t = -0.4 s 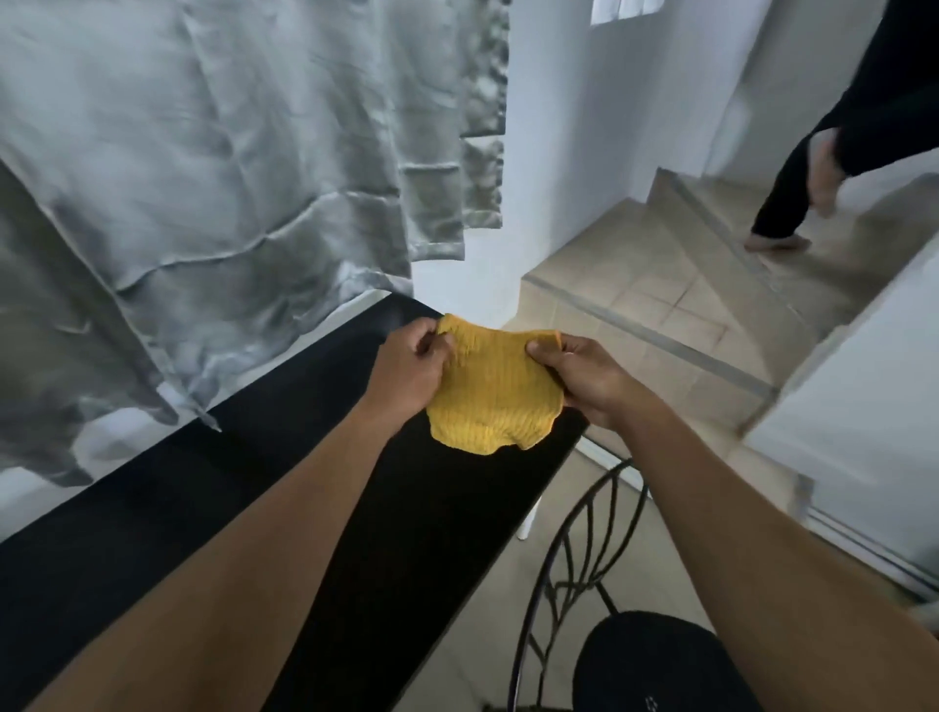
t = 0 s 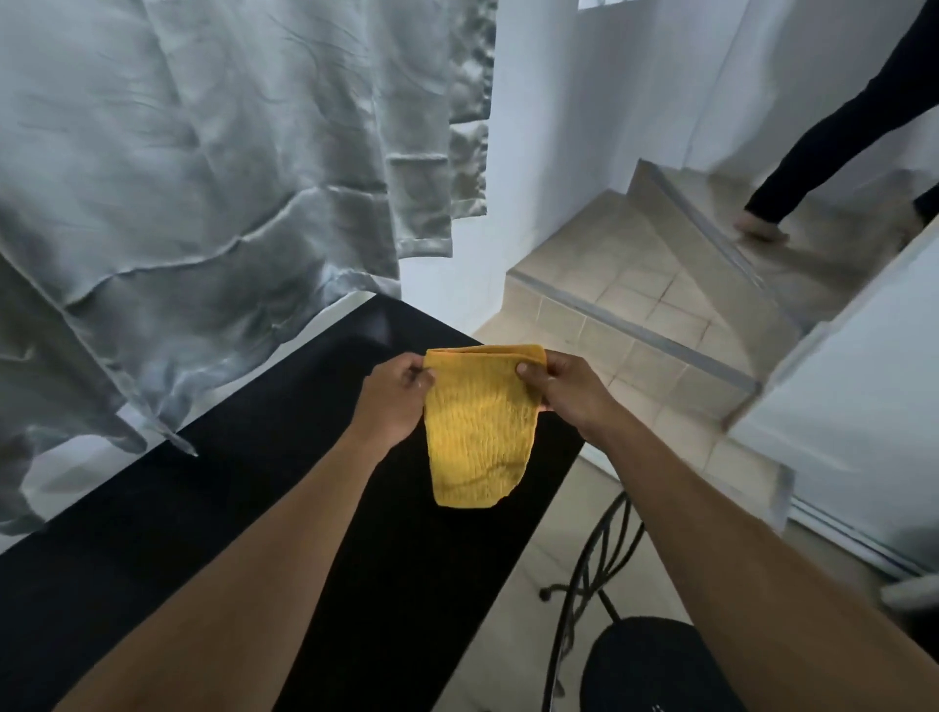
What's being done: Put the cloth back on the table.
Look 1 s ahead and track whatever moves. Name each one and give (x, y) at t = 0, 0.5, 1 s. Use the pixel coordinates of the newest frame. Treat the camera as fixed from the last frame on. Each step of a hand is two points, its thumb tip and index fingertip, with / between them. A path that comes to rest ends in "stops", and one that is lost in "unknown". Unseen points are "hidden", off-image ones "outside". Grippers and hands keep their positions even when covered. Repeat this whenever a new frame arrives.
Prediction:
yellow cloth: (481, 424) (467, 509) (466, 509)
left hand: (432, 369)/(438, 371) (427, 497)/(434, 511) (438, 461)/(433, 449)
right hand: (519, 362)/(509, 362) (499, 517)/(502, 532) (507, 481)/(523, 463)

